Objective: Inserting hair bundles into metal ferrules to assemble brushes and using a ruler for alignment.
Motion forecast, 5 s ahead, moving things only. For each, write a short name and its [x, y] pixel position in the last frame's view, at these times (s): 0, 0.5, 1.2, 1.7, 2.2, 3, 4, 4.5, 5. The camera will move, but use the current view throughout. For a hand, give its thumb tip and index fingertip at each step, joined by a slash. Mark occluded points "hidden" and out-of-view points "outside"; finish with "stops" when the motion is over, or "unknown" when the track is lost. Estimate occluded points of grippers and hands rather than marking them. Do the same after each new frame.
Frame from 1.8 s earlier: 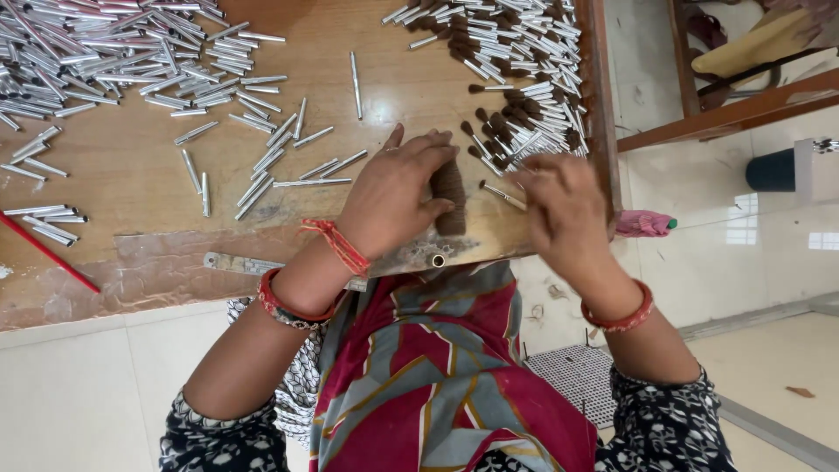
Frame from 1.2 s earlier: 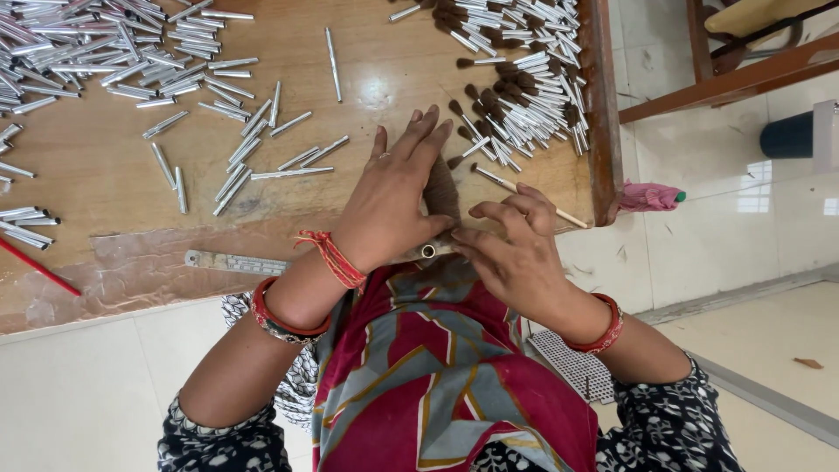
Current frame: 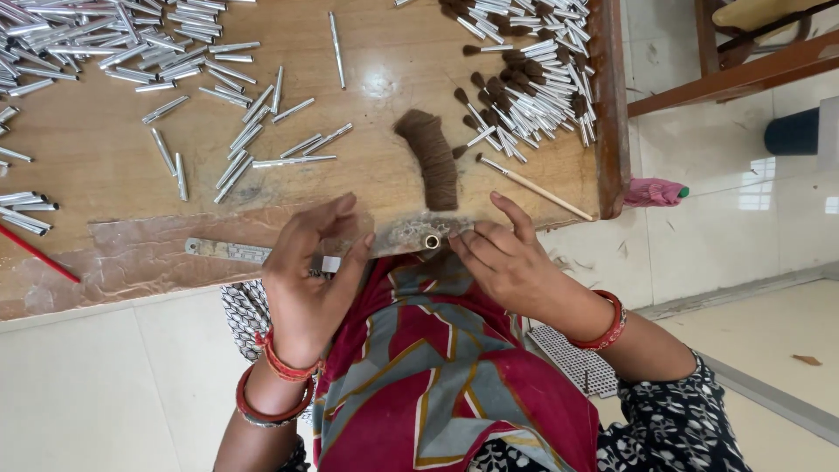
small brass shaping cup: [431, 241] [431, 241] [431, 241] [442, 250] [441, 254] [440, 266] [444, 254] [439, 249] [434, 245]
small tuft of brown hair: [448, 237] [443, 281] [444, 292] [445, 250] [442, 254] [441, 265] [444, 254] [439, 249] [434, 244]
left hand: [364, 238]/[346, 201] [435, 296]/[436, 278] [433, 293]/[437, 292] [433, 261]/[436, 240] [430, 264]/[426, 220] [428, 277]/[410, 206] [437, 272]/[421, 244] [435, 261]/[427, 242] [430, 259]/[423, 243]
right hand: [472, 259]/[455, 237] [467, 295]/[454, 278] [454, 300]/[451, 288] [459, 253]/[453, 240] [453, 272]/[445, 234] [450, 279]/[440, 240] [451, 259]/[439, 236] [451, 257]/[436, 233] [440, 256]/[432, 233]

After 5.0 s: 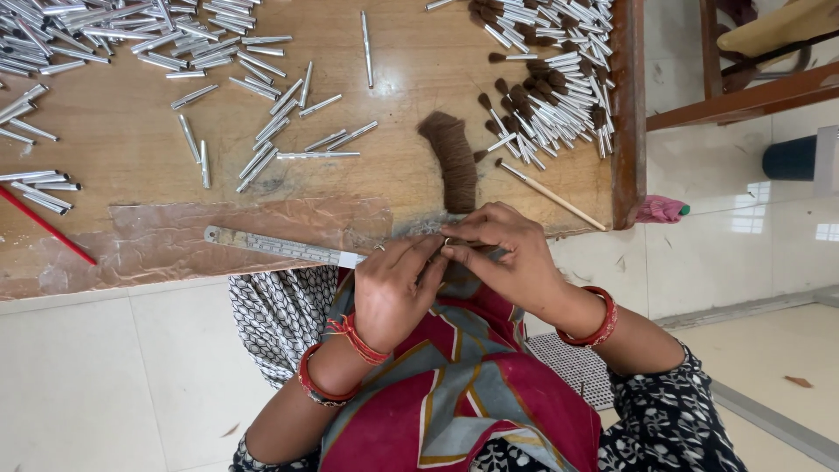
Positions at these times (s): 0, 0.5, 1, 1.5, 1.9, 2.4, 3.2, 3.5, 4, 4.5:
silver metal ferrule: hidden hidden hidden hidden hidden hidden [424, 255] [435, 282] [436, 286] [426, 270]
small tuft of brown hair: [447, 241] [463, 251] [457, 286] [449, 284] [454, 290] [466, 297] [459, 276] [462, 288] [461, 295] [450, 278]
left hand: [442, 256]/[436, 240] [450, 278]/[441, 259] [450, 291]/[461, 289] [436, 289]/[440, 285] [449, 300]/[456, 297] [405, 256]/[410, 254] [417, 256]/[422, 247] [429, 277]/[428, 266] [429, 283]/[431, 278] [424, 271]/[421, 262]
right hand: [452, 254]/[446, 231] [480, 255]/[474, 248] [478, 294]/[470, 282] [477, 288]/[464, 270] [469, 311]/[456, 286] [483, 298]/[471, 289] [481, 285]/[473, 274] [475, 291]/[471, 284] [469, 294]/[467, 285] [464, 286]/[454, 270]

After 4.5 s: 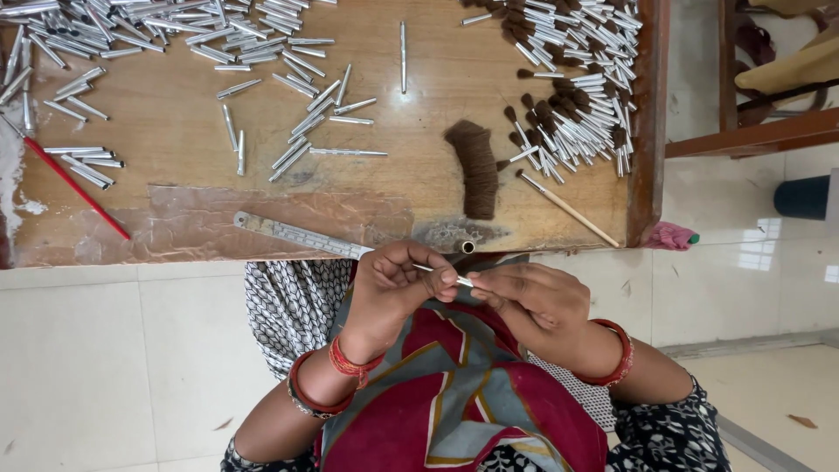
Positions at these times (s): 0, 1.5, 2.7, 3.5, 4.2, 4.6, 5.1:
thin wooden-handled brush: [568, 208] [568, 208] [568, 208] [568, 208] [531, 282] [530, 280] [575, 212]
silver metal ferrule: [448, 275] [456, 281] [490, 304] [456, 269] [452, 244] [462, 248] [474, 262]
left hand: [446, 276]/[443, 267] [452, 287]/[448, 274] [457, 297]/[463, 267] [449, 268]/[457, 259] [446, 249]/[447, 237] [452, 257]/[449, 242] [470, 276]/[468, 260]
right hand: [485, 294]/[479, 277] [489, 303]/[484, 281] [492, 303]/[504, 301] [510, 261]/[527, 241] [516, 282]/[508, 266] [517, 280]/[509, 262] [497, 270]/[497, 249]

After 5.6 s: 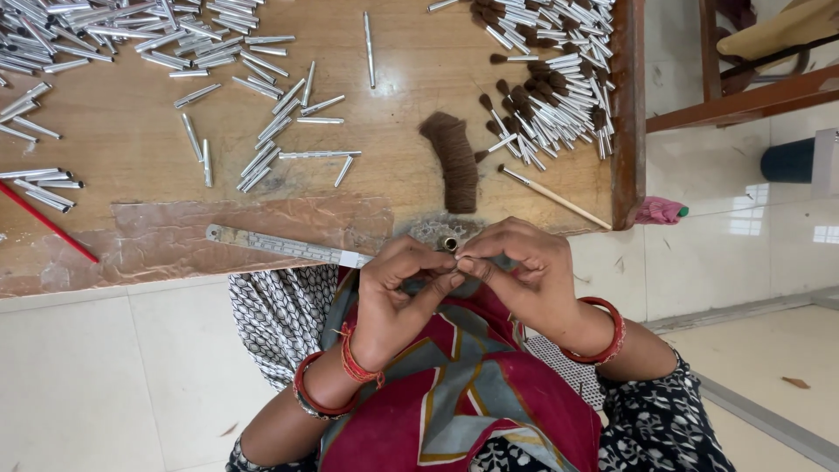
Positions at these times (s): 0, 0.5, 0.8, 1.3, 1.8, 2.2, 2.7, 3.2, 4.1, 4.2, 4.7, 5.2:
silver metal ferrule: [456, 265] [453, 266] [436, 284] [387, 275] [389, 275] [512, 191] hidden hidden hidden hidden hidden hidden
small tuft of brown hair: hidden hidden [438, 277] [368, 271] [367, 270] hidden hidden hidden hidden hidden hidden hidden
left hand: [456, 277]/[453, 264] [451, 280]/[445, 263] [418, 308]/[423, 296] [324, 283]/[324, 262] [339, 284]/[335, 262] [403, 240]/[393, 209] [458, 205]/[469, 151] [466, 211]/[469, 129] [462, 222]/[476, 130] [460, 218]/[476, 131] [463, 208]/[473, 126] [414, 231]/[398, 183]
right hand: [466, 264]/[471, 257] [460, 275]/[465, 253] [446, 292]/[441, 279] [402, 286]/[381, 271] [402, 288]/[381, 271] [520, 203]/[512, 184] [506, 249]/[472, 226] [511, 247]/[475, 230] [483, 246]/[473, 236] [484, 244]/[473, 231] [490, 255]/[478, 250] [489, 261]/[473, 238]

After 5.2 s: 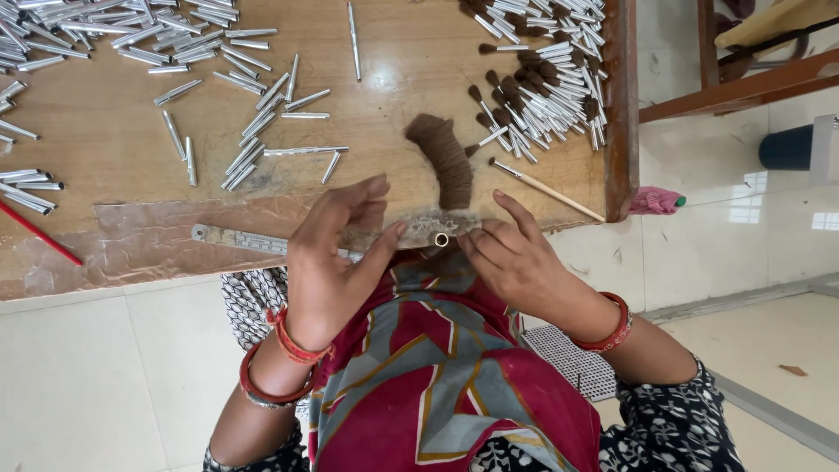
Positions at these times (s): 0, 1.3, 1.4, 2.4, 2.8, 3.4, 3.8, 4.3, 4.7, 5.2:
small tuft of brown hair: [456, 237] [445, 289] [448, 287] hidden hidden hidden [457, 234] [451, 269] [450, 286] [452, 288]
left hand: [400, 229]/[381, 182] [444, 293]/[449, 289] [447, 290]/[449, 285] [453, 198]/[457, 187] [451, 210]/[455, 185] [454, 208]/[458, 174] [452, 204]/[447, 185] [439, 288]/[436, 262] [442, 282]/[440, 279] [442, 288]/[443, 283]
right hand: [480, 257]/[463, 234] [458, 303]/[452, 279] [456, 307]/[455, 276] [491, 232]/[467, 220] [493, 237]/[466, 223] [495, 245]/[475, 234] [482, 250]/[465, 234] [472, 271]/[466, 265] [462, 285]/[454, 276] [467, 293]/[464, 278]

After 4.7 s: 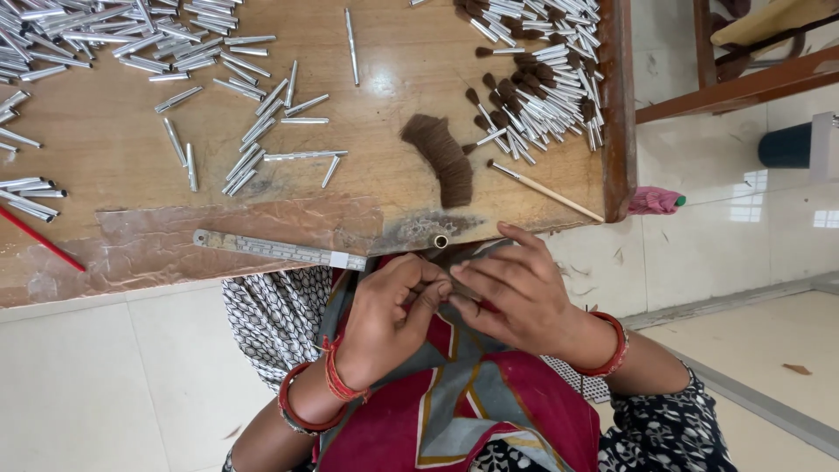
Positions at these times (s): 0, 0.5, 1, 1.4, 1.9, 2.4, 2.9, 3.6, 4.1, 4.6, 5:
small brass shaping cup: [440, 241] [440, 241] [450, 246] [452, 250] [444, 258] [451, 258] [449, 246] [447, 244] stops
small tuft of brown hair: [450, 287] [452, 289] [453, 246] [453, 251] [447, 257] [454, 256] [450, 245] [448, 243] [444, 243] [440, 240] [459, 264]
left hand: [441, 284]/[439, 281] [441, 289]/[442, 285] [439, 257]/[446, 231] [436, 261]/[445, 238] [436, 269]/[424, 203] [432, 268]/[420, 193] [368, 200]/[361, 201] [447, 266]/[430, 243] [437, 256]/[433, 236] [439, 256]/[431, 241] [444, 279]/[444, 267]
right hand: [462, 287]/[453, 277] [466, 295]/[463, 279] [469, 250]/[462, 238] [458, 266]/[454, 235] [458, 284]/[447, 248] [460, 266]/[448, 242] [453, 256]/[447, 236] [455, 255]/[444, 232] [455, 269]/[442, 228] [447, 250]/[442, 234] [473, 267]/[468, 259]

